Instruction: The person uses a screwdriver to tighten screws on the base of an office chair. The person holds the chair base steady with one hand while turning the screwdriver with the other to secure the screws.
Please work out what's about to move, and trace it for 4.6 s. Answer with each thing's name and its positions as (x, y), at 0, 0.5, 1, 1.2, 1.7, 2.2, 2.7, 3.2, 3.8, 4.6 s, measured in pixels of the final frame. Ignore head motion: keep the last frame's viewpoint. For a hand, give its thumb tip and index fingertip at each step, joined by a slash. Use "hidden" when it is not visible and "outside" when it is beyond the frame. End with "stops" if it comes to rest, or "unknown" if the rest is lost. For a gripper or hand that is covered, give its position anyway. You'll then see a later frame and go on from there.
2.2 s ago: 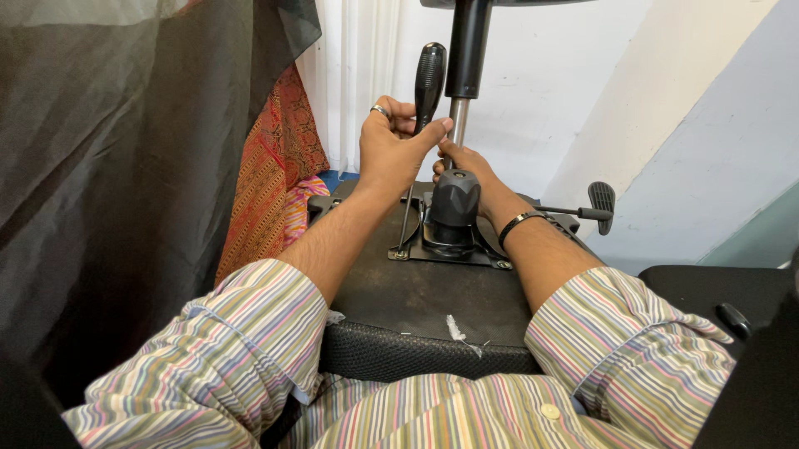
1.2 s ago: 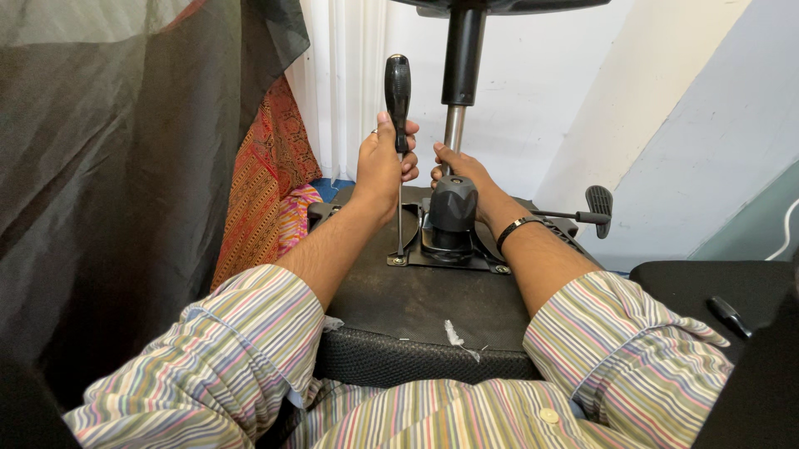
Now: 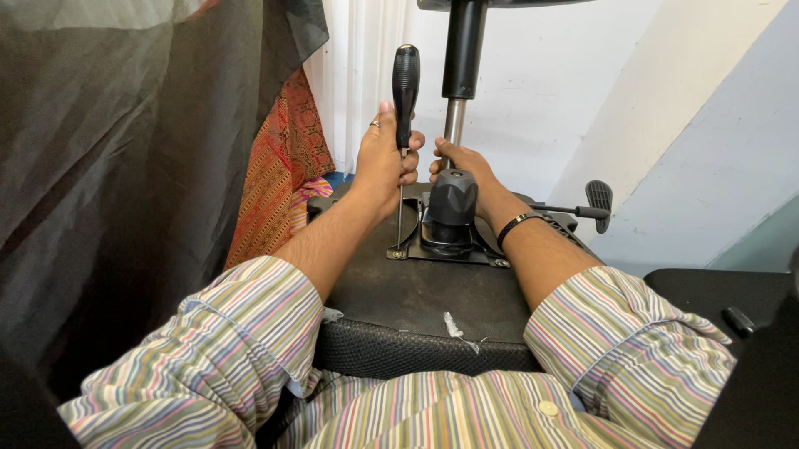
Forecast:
black-handled screwdriver: (403, 141) (431, 138) (439, 141) (439, 141) (439, 141) (439, 139) (448, 143) (440, 136) (440, 143) (428, 139)
left hand: (383, 102)/(404, 125) (416, 103)/(437, 151) (422, 222)/(429, 222) (425, 224)/(434, 223) (414, 230)/(422, 225) (411, 235)/(413, 228) (403, 242)/(414, 232) (407, 246)/(404, 241) (405, 249)/(396, 242) (404, 248)/(404, 243)
right hand: (437, 140)/(439, 155) (453, 61)/(456, 50) (442, 74)/(457, 46) (442, 66)/(456, 37) (449, 62)/(462, 49) (471, 58)/(458, 50) (495, 54)/(465, 47) (436, 60)/(457, 50) (470, 35)/(447, 36) (415, 37)/(419, 46)

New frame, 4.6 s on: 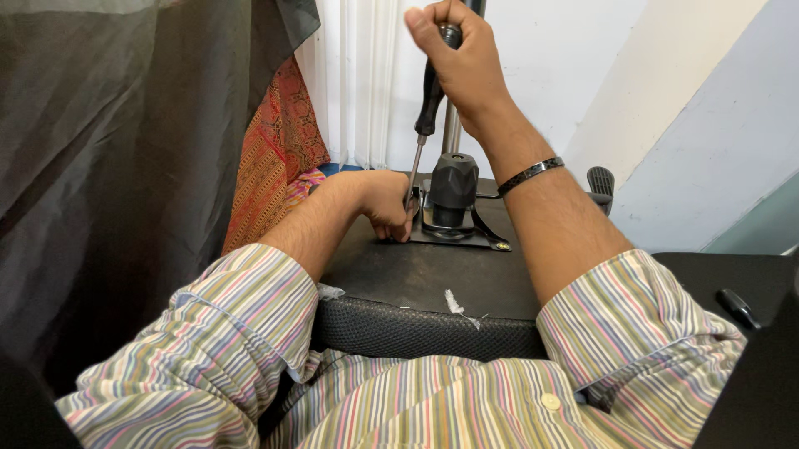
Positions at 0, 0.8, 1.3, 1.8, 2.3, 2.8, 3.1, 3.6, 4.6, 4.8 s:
left hand: (401, 240)/(402, 235) (397, 240)/(399, 234) (396, 240)/(401, 232) (398, 240)/(402, 230) (398, 232)/(400, 228) (398, 221)/(403, 222) (400, 221)/(400, 220) (398, 231)/(396, 224) (398, 235)/(403, 227) (396, 238)/(402, 229)
right hand: (409, 19)/(414, 30) (404, 36)/(417, 27) (436, 53)/(431, 31) (420, 50)/(424, 27) (432, 46)/(437, 16) (459, 46)/(449, 31) (457, 46)/(450, 25) (451, 33)/(452, 38) (432, 47)/(433, 20) (410, 59)/(427, 25)

